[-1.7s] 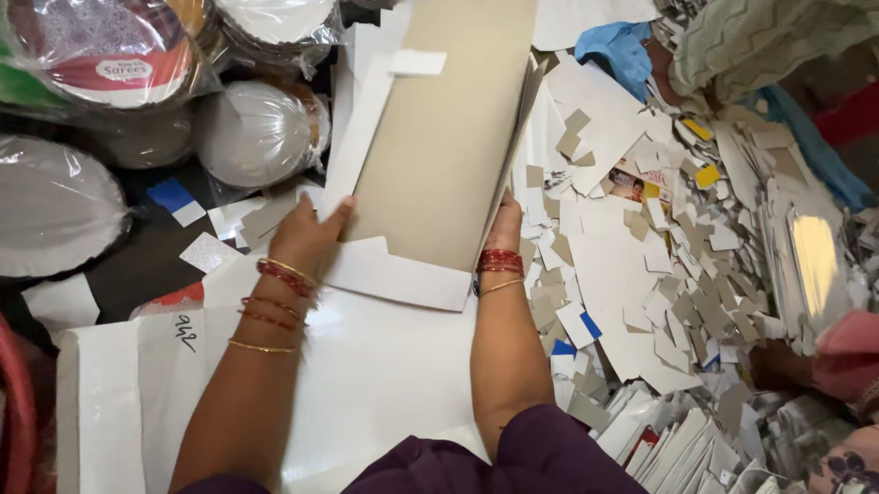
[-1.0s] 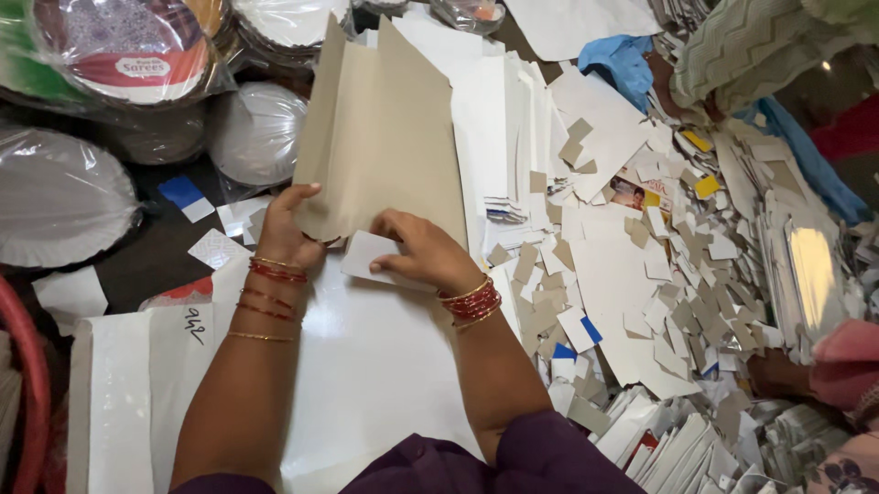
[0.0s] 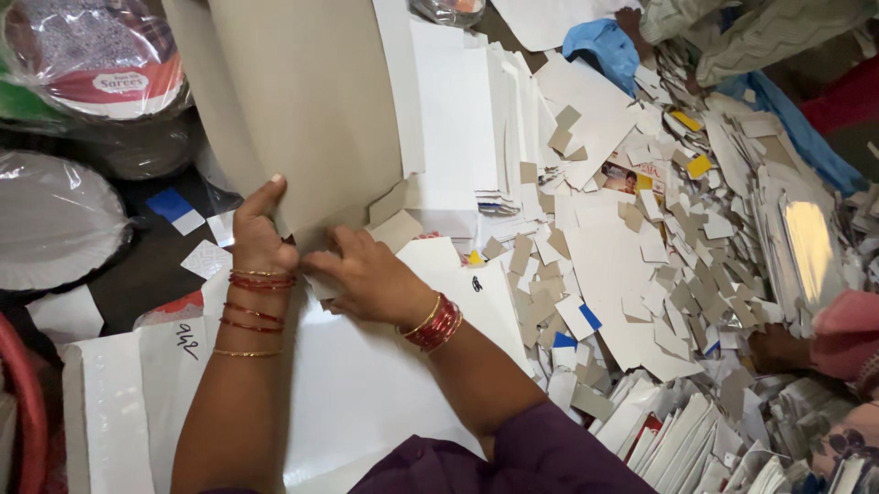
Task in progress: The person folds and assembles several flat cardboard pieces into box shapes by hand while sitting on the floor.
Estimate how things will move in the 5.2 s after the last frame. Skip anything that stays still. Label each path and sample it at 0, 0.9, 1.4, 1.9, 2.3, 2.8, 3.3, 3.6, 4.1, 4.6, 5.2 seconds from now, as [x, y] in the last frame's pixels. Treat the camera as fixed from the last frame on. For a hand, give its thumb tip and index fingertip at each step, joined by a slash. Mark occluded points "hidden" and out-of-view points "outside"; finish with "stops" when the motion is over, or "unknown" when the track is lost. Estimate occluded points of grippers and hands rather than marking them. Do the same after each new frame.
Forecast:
white and brown cardboard box blank: [309, 110] [314, 133] [330, 142] [301, 129] [349, 138] [375, 138] [386, 143] [373, 169] [416, 116] [373, 160] [371, 169]
left hand: [276, 177]/[286, 163] [289, 184]/[279, 156] [302, 197]/[298, 167] [283, 190]/[266, 159] [306, 200]/[300, 162] [301, 198]/[294, 177] [265, 184]/[278, 177] [280, 196]/[244, 155] [401, 239]/[394, 205] [387, 248]/[406, 204] [343, 255]/[360, 255]
right hand: [334, 302]/[310, 257] [461, 192]/[484, 156] [421, 220]/[426, 195] [514, 193]/[539, 182] [435, 200]/[459, 167] [484, 192]/[485, 174] [508, 190]/[510, 181] [498, 191]/[497, 181] [487, 179]/[493, 167] [432, 215]/[416, 219] [494, 205]/[491, 192]

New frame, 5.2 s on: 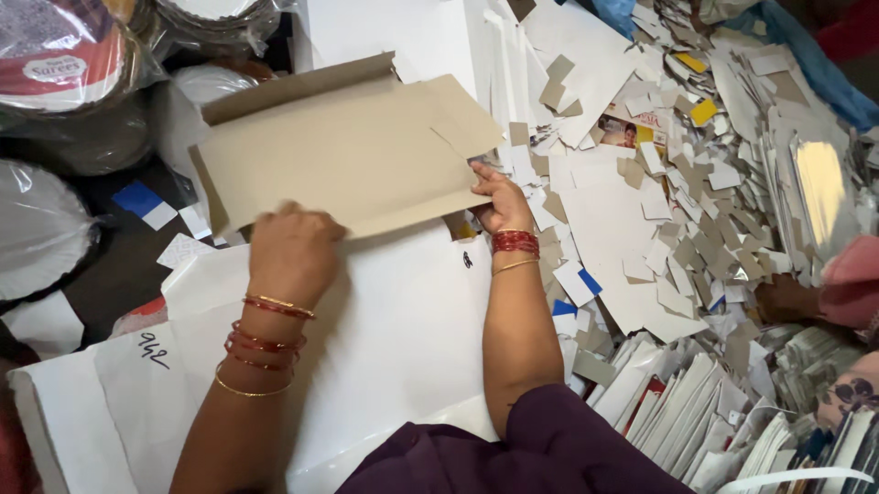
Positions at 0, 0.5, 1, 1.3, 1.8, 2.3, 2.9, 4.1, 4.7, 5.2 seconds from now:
white and brown cardboard box blank: [343, 151] [268, 168] [238, 170] [240, 169] [240, 169] [237, 160] [224, 166] [307, 156] [315, 195] [268, 165]
left hand: [318, 246]/[338, 244] [357, 240]/[379, 228] [356, 211]/[356, 214] [360, 214]/[358, 215] [356, 224]/[354, 232] [355, 226]/[354, 232] [316, 198]/[330, 211] [254, 194]/[252, 193] [180, 180]/[193, 179] [36, 175]/[8, 172]
right hand: [480, 179]/[476, 164] [431, 206]/[415, 203] [397, 198]/[406, 163] [390, 202]/[404, 156] [396, 211]/[404, 169] [389, 199]/[400, 173] [499, 178]/[504, 151] [479, 157]/[484, 161] [450, 172]/[419, 170] [438, 217]/[414, 174]

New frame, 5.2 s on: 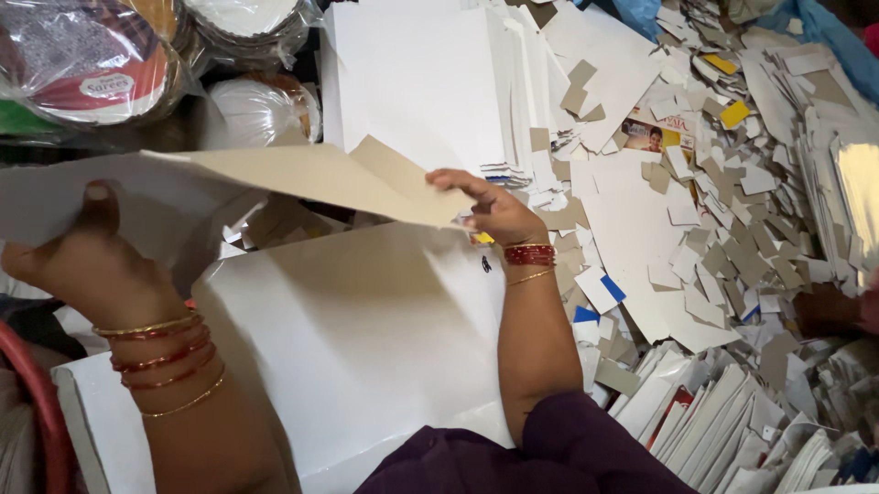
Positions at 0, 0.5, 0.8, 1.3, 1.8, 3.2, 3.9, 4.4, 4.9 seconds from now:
white and brown cardboard box blank: [295, 178] [319, 127] [370, 158] [385, 176] [475, 270] [504, 270] [405, 61] [397, 73] [394, 92]
left hand: [87, 192]/[63, 189] [144, 189]/[111, 193] [239, 207]/[228, 181] [207, 209]/[194, 189] [308, 268]/[314, 242] [257, 218]/[265, 196] [237, 183]/[217, 160] [330, 210]/[305, 154] [321, 206]/[308, 219]
right hand: [458, 227]/[435, 185] [474, 168]/[475, 159] [522, 168]/[529, 152] [518, 163]/[530, 138] [510, 166]/[519, 140] [498, 168]/[504, 152] [521, 159]/[521, 157] [487, 170]/[492, 168] [483, 176]/[486, 172]

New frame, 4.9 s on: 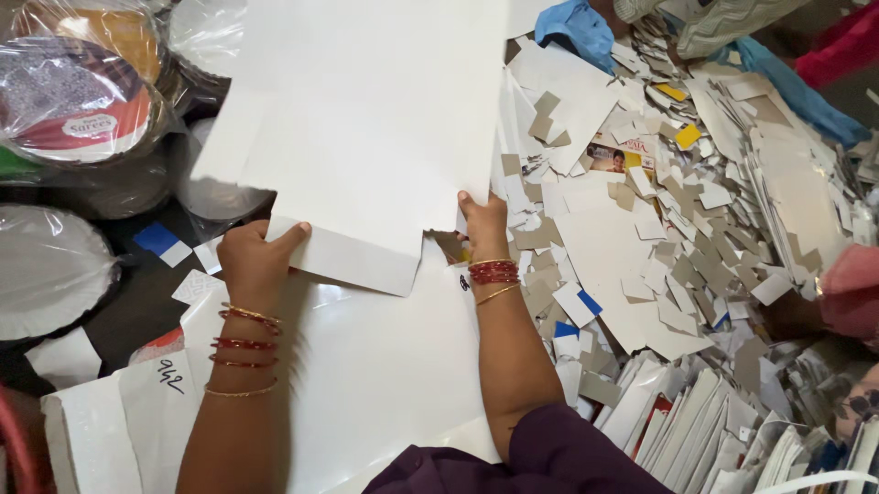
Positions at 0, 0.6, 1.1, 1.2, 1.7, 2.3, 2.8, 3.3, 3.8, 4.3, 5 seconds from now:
white and brown cardboard box blank: [371, 117] [352, 132] [362, 157] [373, 157] [384, 118] [373, 131] [368, 127] [368, 135] [355, 175] stops
white and brown cardboard box blank: [618, 263] [618, 263] [618, 263] [618, 263] [618, 263] [618, 263] [618, 263] [618, 263] [618, 263] [596, 265] [634, 268]
left hand: [303, 227]/[291, 240] [307, 233]/[306, 223] [345, 246]/[345, 231] [349, 242]/[352, 227] [387, 278]/[371, 272] [376, 262]/[373, 249] [377, 269]/[367, 249] [377, 270]/[375, 259] [372, 270]/[370, 255] [465, 378]/[460, 307] [482, 378]/[492, 327]
right hand: [460, 192]/[463, 189] [464, 196]/[468, 185] [432, 208]/[432, 202] [443, 206]/[442, 201] [459, 203]/[461, 200] [453, 217]/[499, 199] [452, 210]/[465, 192] [455, 235]/[458, 204] [438, 221]/[451, 193] [562, 277]/[589, 257] [598, 260]/[609, 236]

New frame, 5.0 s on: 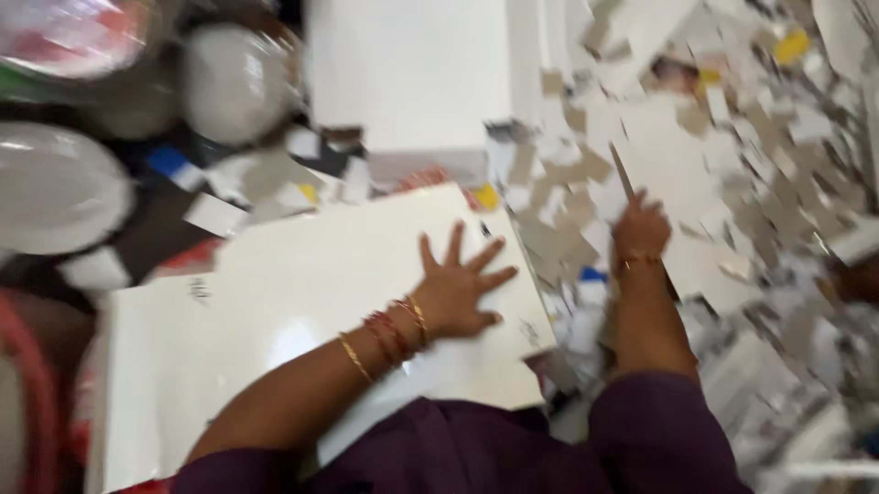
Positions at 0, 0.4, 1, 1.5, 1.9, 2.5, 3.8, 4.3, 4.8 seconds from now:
white and brown cardboard box blank: [673, 226] [681, 162] [674, 167] [687, 161] [751, 154] [831, 104] [461, 36] [412, 90] [326, 101]
left hand: [498, 325]/[514, 275] [489, 324]/[500, 278] [506, 321]/[518, 286] [501, 325]/[514, 286] [493, 318]/[509, 277] [502, 318]/[515, 283] [356, 164]/[354, 147] [328, 140]/[255, 98] [240, 132]/[258, 140]
right hand: [629, 214]/[645, 190] [716, 190]/[721, 180] [698, 187]/[697, 180] [721, 212]/[731, 197] [788, 213]/[791, 204] [870, 135]/outside [527, 97]/[530, 75] [512, 88]/[488, 70] [452, 107]/[472, 77]

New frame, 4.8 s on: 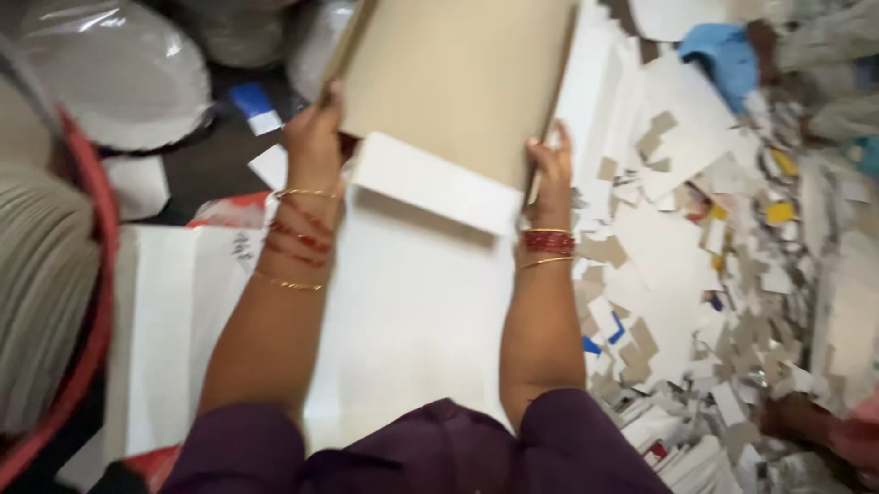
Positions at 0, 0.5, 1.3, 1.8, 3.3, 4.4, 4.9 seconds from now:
white and brown cardboard box blank: [453, 96] [468, 64] [468, 79] [484, 82] [453, 180] [471, 241] [467, 251]
left hand: [338, 90]/[348, 104] [372, 113]/[373, 112] [381, 149]/[389, 134] [394, 137]/[389, 60] [306, 61]/[342, 63] [382, 139]/[376, 117] [387, 142]/[379, 120]
right hand: [535, 144]/[558, 125] [532, 161]/[536, 142] [444, 201]/[458, 149] [463, 189]/[474, 173] [591, 205]/[610, 182] [588, 127]/[582, 107] [579, 160]/[559, 178]

